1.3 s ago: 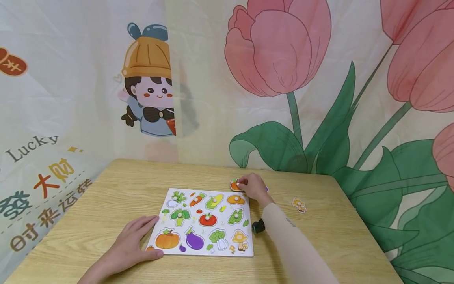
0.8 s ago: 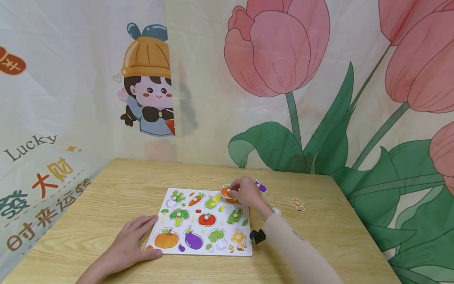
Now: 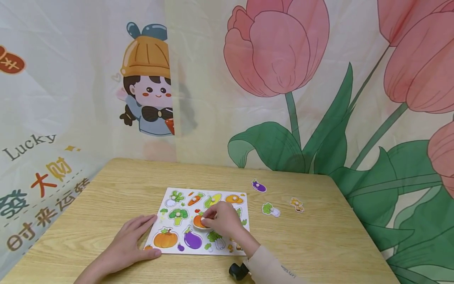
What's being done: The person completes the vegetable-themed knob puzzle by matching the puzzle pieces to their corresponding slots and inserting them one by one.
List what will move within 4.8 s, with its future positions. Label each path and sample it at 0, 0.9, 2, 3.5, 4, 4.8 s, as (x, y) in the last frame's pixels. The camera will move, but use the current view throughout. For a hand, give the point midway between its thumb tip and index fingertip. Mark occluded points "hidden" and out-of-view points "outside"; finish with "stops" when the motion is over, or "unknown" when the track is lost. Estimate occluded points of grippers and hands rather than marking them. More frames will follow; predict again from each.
orange pumpkin puzzle piece: (203, 222) (174, 236) (165, 238) stops
right hand: (192, 219) (166, 233) (157, 233) (155, 234) (159, 233) (215, 195)

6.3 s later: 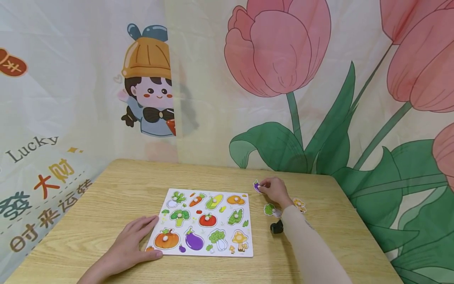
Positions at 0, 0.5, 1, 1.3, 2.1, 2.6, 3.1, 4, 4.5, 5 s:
purple eggplant puzzle piece: (260, 187) (251, 189) (239, 203) (231, 214) (208, 234) (194, 239) stops
right hand: (247, 185) (239, 188) (227, 200) (219, 212) (196, 231) (185, 236) (181, 237) (180, 238) (181, 238) (185, 234)

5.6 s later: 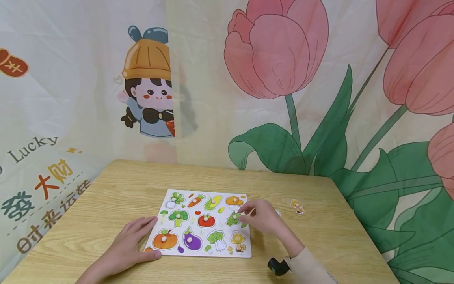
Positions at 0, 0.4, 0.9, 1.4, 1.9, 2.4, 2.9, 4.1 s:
green and white cabbage puzzle piece: (271, 211) (271, 211) (271, 211) (270, 211) (269, 212) (261, 221) (246, 231) (216, 240)
right hand: (228, 214) (255, 206) (260, 208) (259, 209) (258, 210) (250, 219) (235, 231) (207, 239)

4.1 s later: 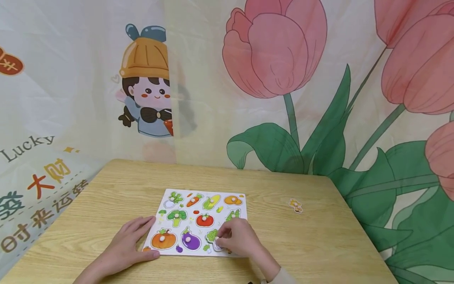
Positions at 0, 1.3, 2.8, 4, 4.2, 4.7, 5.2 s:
right hand: (206, 239) (205, 238) (217, 225) (266, 200) (273, 198) (280, 199) (283, 202)

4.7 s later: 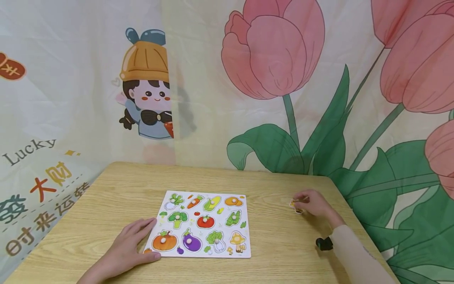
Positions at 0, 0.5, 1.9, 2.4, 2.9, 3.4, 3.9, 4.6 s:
yellow-orange mushroom puzzle piece: (297, 206) (296, 205) (267, 216) (252, 231) (242, 240) (238, 241) stops
right hand: (281, 200) (283, 203) (255, 214) (240, 227) (231, 236) (227, 238) stops

